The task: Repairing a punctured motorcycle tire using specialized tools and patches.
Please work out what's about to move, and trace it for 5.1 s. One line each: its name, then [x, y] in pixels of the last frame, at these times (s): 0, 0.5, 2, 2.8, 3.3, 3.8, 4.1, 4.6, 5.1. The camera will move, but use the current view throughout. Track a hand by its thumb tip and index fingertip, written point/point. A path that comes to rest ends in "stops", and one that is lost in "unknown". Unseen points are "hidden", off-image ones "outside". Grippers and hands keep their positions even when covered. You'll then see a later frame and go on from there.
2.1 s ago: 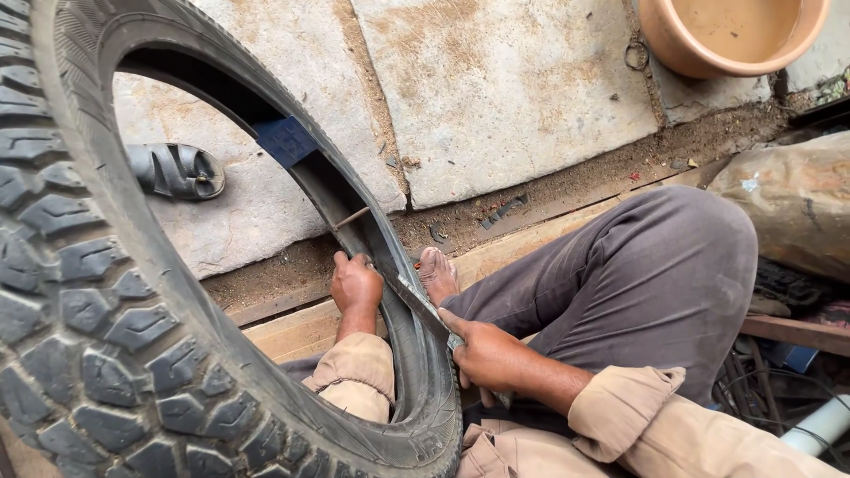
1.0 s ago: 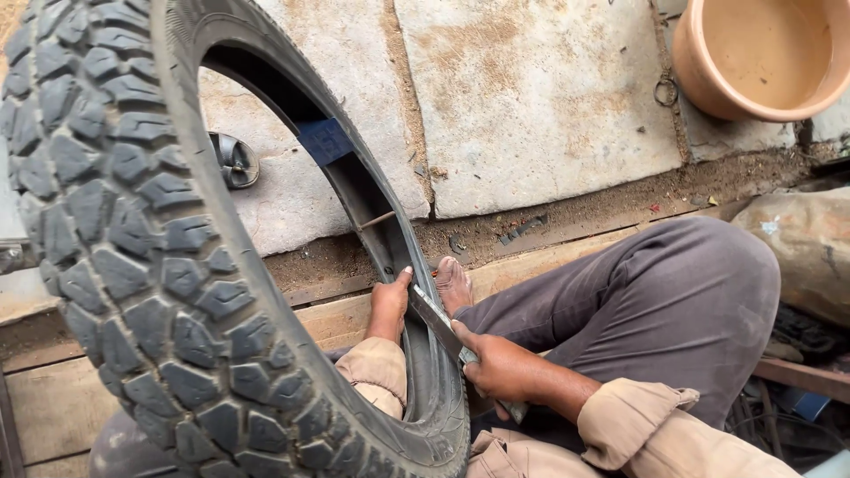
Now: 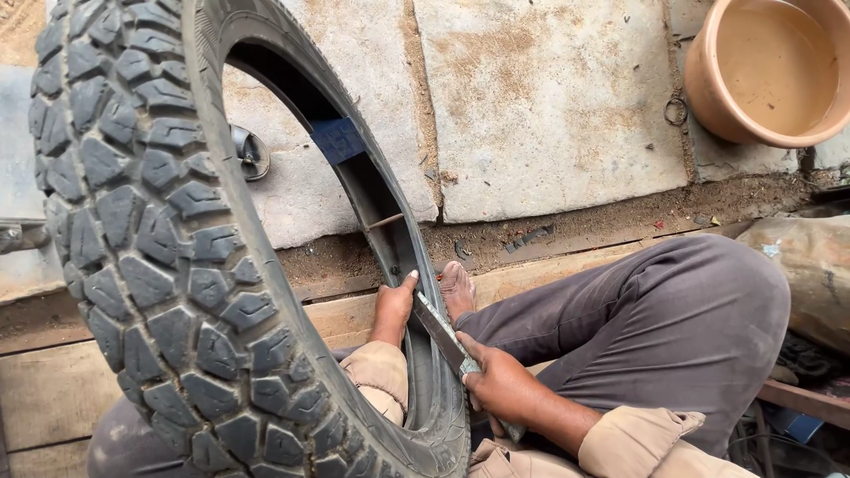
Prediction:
black motorcycle tire: [232, 252] [253, 249] [266, 256] [259, 252] [255, 247] [261, 245] [251, 252] [255, 265] [269, 268]

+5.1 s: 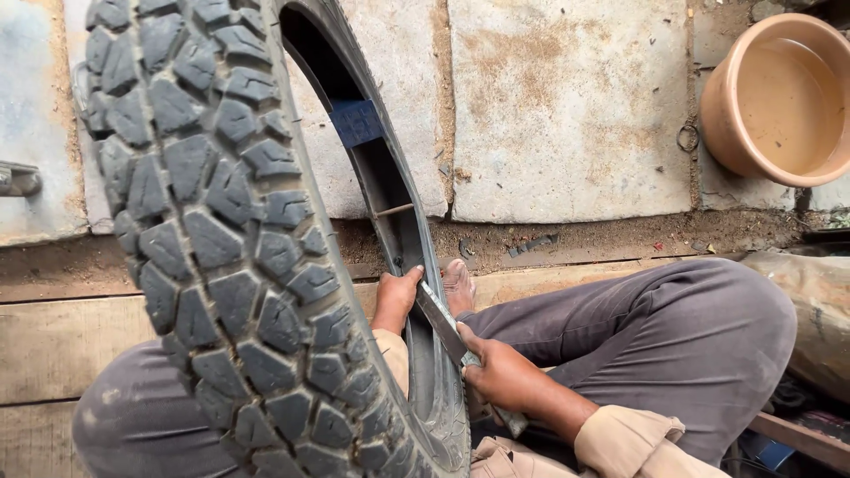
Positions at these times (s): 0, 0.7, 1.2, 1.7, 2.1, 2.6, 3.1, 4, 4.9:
black motorcycle tire: [272, 246] [244, 235] [259, 244] [274, 231] [271, 229] [252, 233] [260, 245] [314, 225] [341, 186]
left hand: [420, 268]/[401, 280] [421, 267]/[400, 278] [422, 267]/[398, 280] [418, 269]/[404, 278] [418, 261]/[401, 272] [419, 268]/[405, 276] [425, 267]/[399, 279] [421, 287]/[398, 300] [390, 317]/[379, 321]

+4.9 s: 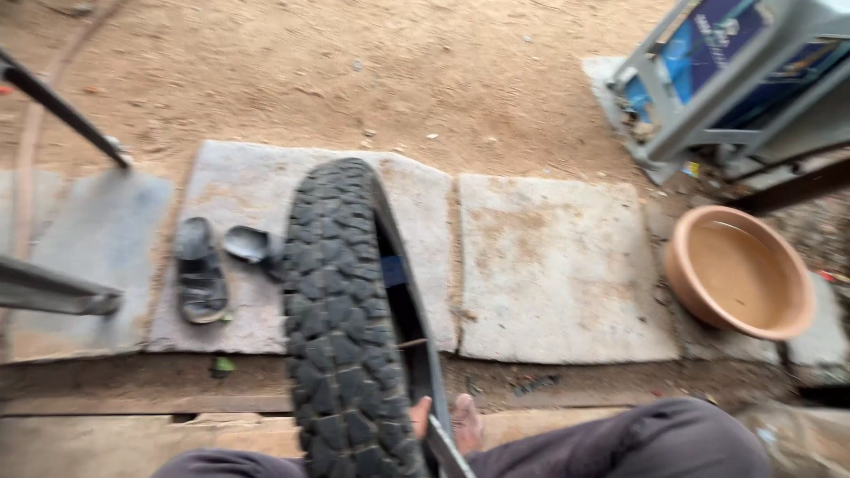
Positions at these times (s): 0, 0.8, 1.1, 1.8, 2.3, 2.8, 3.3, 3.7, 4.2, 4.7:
black motorcycle tire: [356, 325] [354, 351] [308, 338] [300, 357] [275, 350] [282, 347] [274, 358] [270, 360] [259, 365] [247, 364]
long knife with pale handle: hidden hidden [454, 473] [453, 468] [461, 463] [462, 455] [468, 443] [470, 438] [478, 453] [475, 456]
left hand: [400, 456]/[388, 462] [423, 388]/[420, 400] [418, 396]/[415, 409] [414, 397]/[407, 413] [393, 377]/[373, 370] [395, 378]/[390, 357] [392, 379]/[377, 372] [380, 376]/[380, 375] [382, 379]/[382, 379] [406, 388]/[400, 373]

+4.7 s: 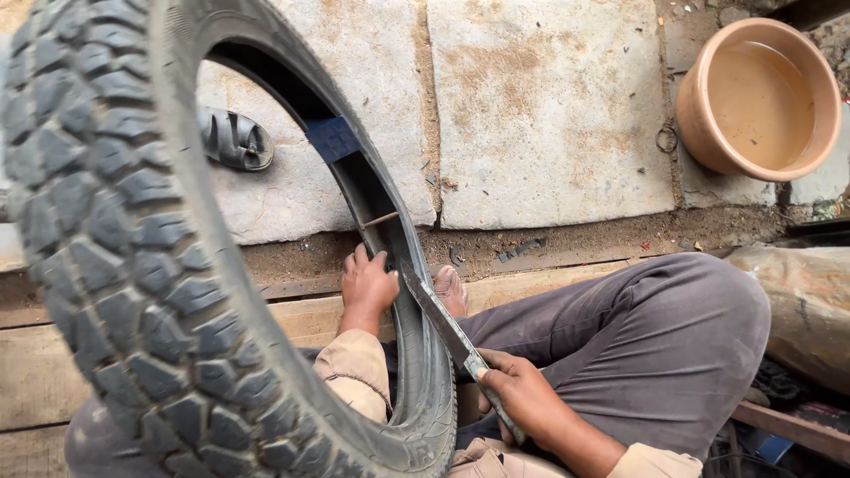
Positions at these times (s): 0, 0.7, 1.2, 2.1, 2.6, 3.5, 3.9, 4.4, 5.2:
black motorcycle tire: [206, 252] [182, 250] [151, 258] [301, 282] [333, 236] [251, 234] [244, 143] [212, 162] [175, 190]
long knife with pale handle: [460, 345] [459, 328] [456, 317] [455, 306] [429, 300] [385, 220] [390, 225] [384, 218] [390, 237]
left hand: [392, 272]/[385, 257] [402, 284]/[396, 274] [278, 242]/[281, 242] [390, 121]/outside [297, 203]/[186, 7] [338, 272]/[145, 94] [277, 165]/[81, 1] [258, 189]/[47, 10] [248, 206]/[28, 33]
right hand: [483, 375]/[466, 353] [488, 369]/[476, 337] [485, 364]/[472, 336] [487, 355]/[473, 328] [476, 339]/[463, 305] [451, 208]/[428, 201] [454, 214]/[443, 209] [441, 212]/[448, 209] [450, 224]/[453, 225]

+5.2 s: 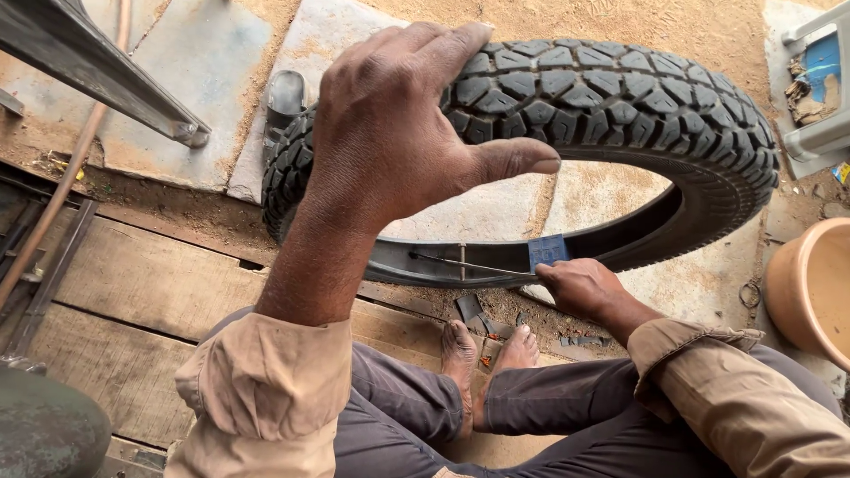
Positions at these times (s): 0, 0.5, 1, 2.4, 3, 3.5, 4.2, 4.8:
black motorcycle tire: [521, 149] [529, 144] [520, 152] [539, 191] [533, 238] [533, 250] [531, 241] [525, 233]
left hand: [553, 177]/[476, 34] [549, 170]/[473, 28] [547, 188]/[474, 37] [362, 213]/[281, 204] [412, 264]/[381, 277] [405, 277]/[387, 278] [396, 277]/[374, 270] [399, 260]/[368, 266]
right hand: [552, 278]/[552, 280] [558, 282]/[544, 277] [537, 272]/[553, 274] [536, 288]/[547, 283] [538, 302]/[545, 301] [539, 302]/[548, 302] [556, 301]/[566, 301] [509, 286]/[525, 288]

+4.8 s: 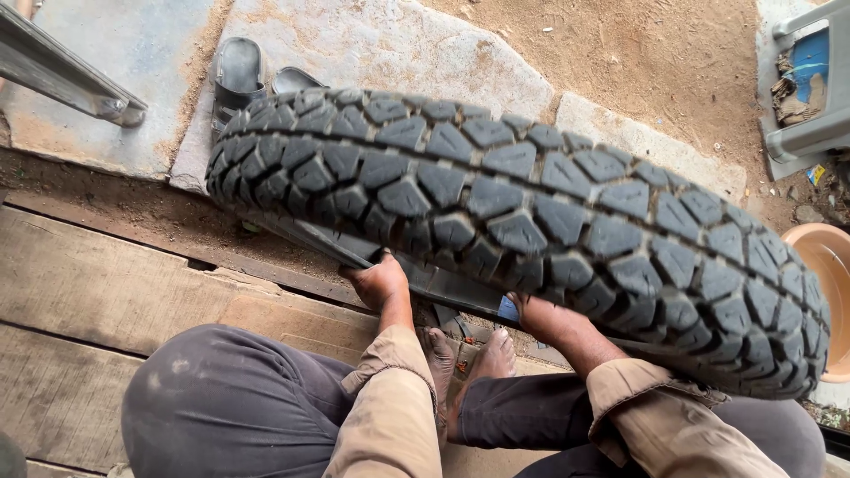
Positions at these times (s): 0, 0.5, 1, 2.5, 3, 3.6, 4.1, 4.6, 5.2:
black motorcycle tire: [518, 232] [503, 206] [523, 172] [552, 175] [546, 188] [531, 193] [558, 210] [564, 210] [563, 217]
long knife with pale handle: hidden [456, 272] [454, 277] [450, 297] [439, 308] [444, 305] [447, 310] [448, 309] [460, 311]
left hand: [382, 258]/[347, 264] [382, 249]/[342, 265] [382, 249]/[348, 260] [387, 249]/[345, 258] [387, 252]/[351, 262] [386, 249]/[354, 260] [384, 250]/[346, 254] [382, 250]/[347, 246] [384, 250]/[348, 247]
right hand: [505, 296]/[520, 297] [502, 306]/[515, 306] [497, 312]/[509, 315] [488, 336]/[501, 337] [480, 355]/[484, 353] [478, 349]/[483, 349] [475, 353]/[487, 356] [471, 353]/[484, 357] [488, 348]/[501, 352]

